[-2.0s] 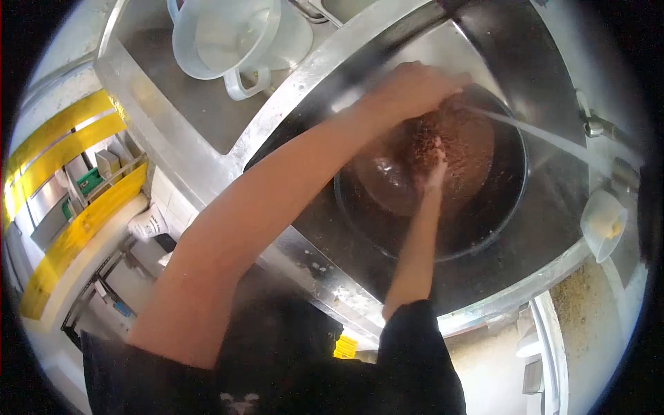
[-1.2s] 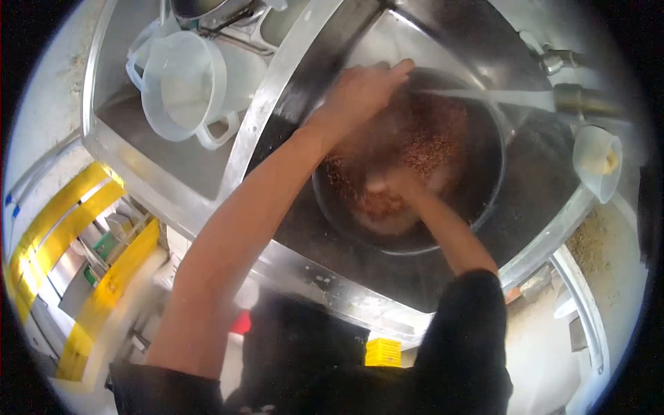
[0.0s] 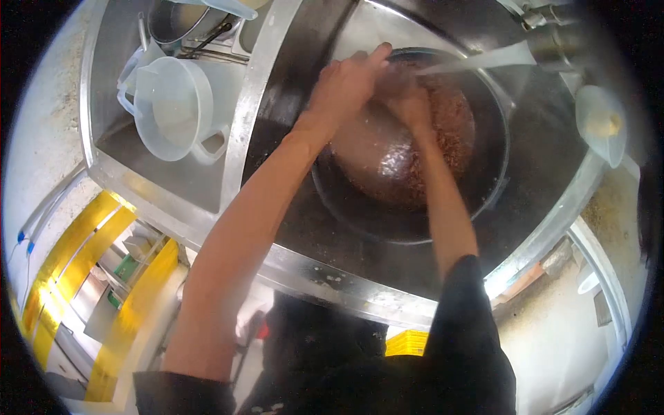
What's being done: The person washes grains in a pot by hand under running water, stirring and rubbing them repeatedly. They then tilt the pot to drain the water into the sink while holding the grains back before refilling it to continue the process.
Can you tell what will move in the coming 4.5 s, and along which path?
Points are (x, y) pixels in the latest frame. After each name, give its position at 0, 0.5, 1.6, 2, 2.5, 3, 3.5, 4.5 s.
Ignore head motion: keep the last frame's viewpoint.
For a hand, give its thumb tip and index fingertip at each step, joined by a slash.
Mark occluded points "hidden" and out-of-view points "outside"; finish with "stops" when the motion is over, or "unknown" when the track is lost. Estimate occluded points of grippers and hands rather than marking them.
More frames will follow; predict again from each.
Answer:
left hand: (383, 68)/(386, 52) (381, 68)/(383, 53) (382, 68)/(385, 52) (381, 68)/(384, 52) (395, 96)/(409, 73) (382, 84)/(359, 81) (380, 173)/(378, 135) (380, 135)/(370, 139)
right hand: (383, 99)/(401, 70) (433, 129)/(447, 108) (388, 120)/(395, 98) (420, 177)/(450, 157) (415, 141)/(435, 130) (424, 92)/(434, 83) (415, 186)/(426, 145) (402, 146)/(412, 142)

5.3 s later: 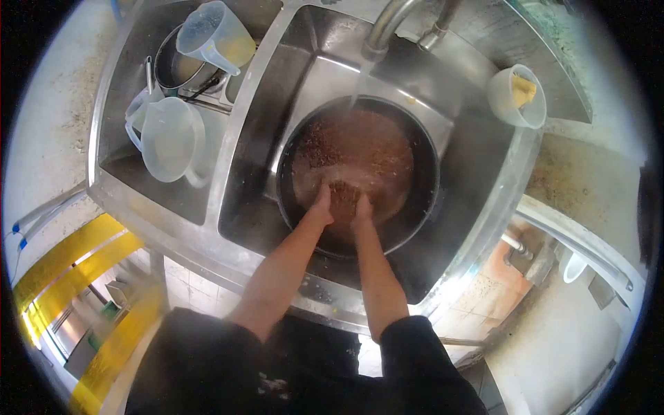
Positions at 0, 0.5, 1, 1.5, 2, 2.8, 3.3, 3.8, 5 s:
reddish-brown grains: (351, 174) (357, 161) (355, 169) (353, 161) (351, 177) (355, 169) (361, 161) (358, 135) (361, 139)
left hand: (325, 173)/(343, 185) (328, 151)/(303, 152) (332, 164)/(322, 155) (333, 115)/(336, 122) (337, 194)/(343, 168) (332, 191)/(344, 162) (354, 153)/(355, 136) (352, 110)/(348, 94) (376, 74)/(370, 82)
right hand: (364, 183)/(360, 185) (379, 159)/(406, 151) (384, 170)/(393, 163) (358, 125)/(361, 121) (368, 188)/(358, 159) (381, 180)/(378, 160) (381, 158)/(385, 151) (383, 121)/(390, 101) (374, 88)/(350, 79)

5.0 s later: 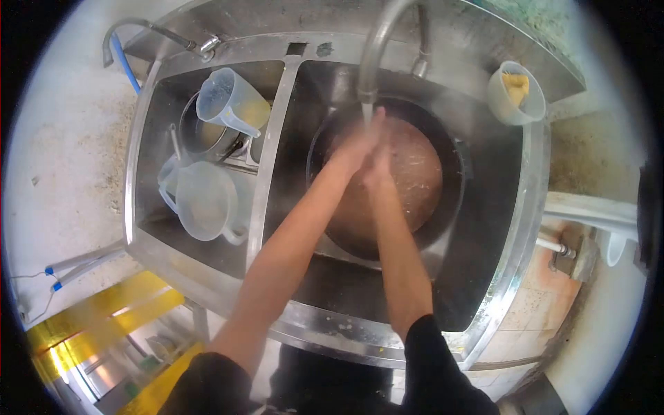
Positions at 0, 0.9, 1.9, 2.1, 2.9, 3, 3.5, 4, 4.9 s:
left hand: (382, 113)/(380, 122) (363, 154)/(360, 134) (343, 146)/(349, 137) (324, 153)/(333, 146) (320, 144)/(327, 142) (319, 144)/(324, 142) (322, 145)/(325, 144) (336, 127)/(345, 134) (309, 183)/(303, 181)
right hand: (385, 127)/(361, 124) (411, 148)/(390, 146) (381, 123)/(367, 121) (383, 116)/(363, 117) (379, 122)/(367, 120) (361, 124)/(357, 128) (427, 155)/(432, 144) (363, 116)/(360, 121) (421, 77)/(417, 79)

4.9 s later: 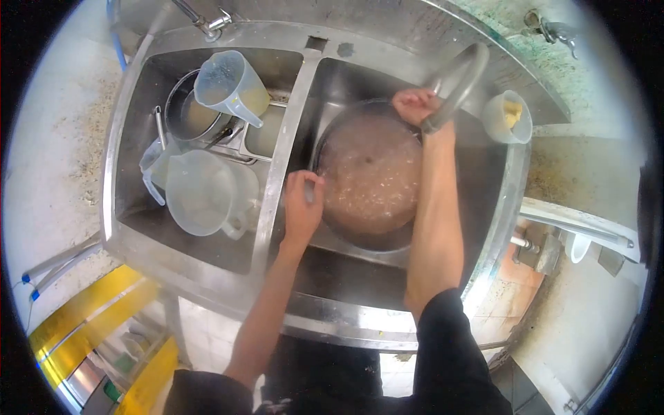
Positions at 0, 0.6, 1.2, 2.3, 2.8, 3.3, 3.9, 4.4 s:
large black pot: (378, 174) (378, 174) (381, 175) (394, 216) (394, 213) (393, 208) (392, 202) (393, 199)
left hand: (321, 180)/(313, 177) (319, 196)/(303, 181) (320, 187)/(313, 151) (326, 204)/(325, 176) (328, 202)/(326, 175) (328, 193)/(325, 171) (326, 185)/(324, 165) (324, 182)/(322, 164)
right hand: (430, 91)/(429, 93) (437, 90)/(424, 89) (445, 162)/(448, 138) (461, 193)/(458, 168) (463, 190)/(459, 166) (460, 179)/(456, 156) (459, 171)/(452, 149) (458, 165)/(450, 144)

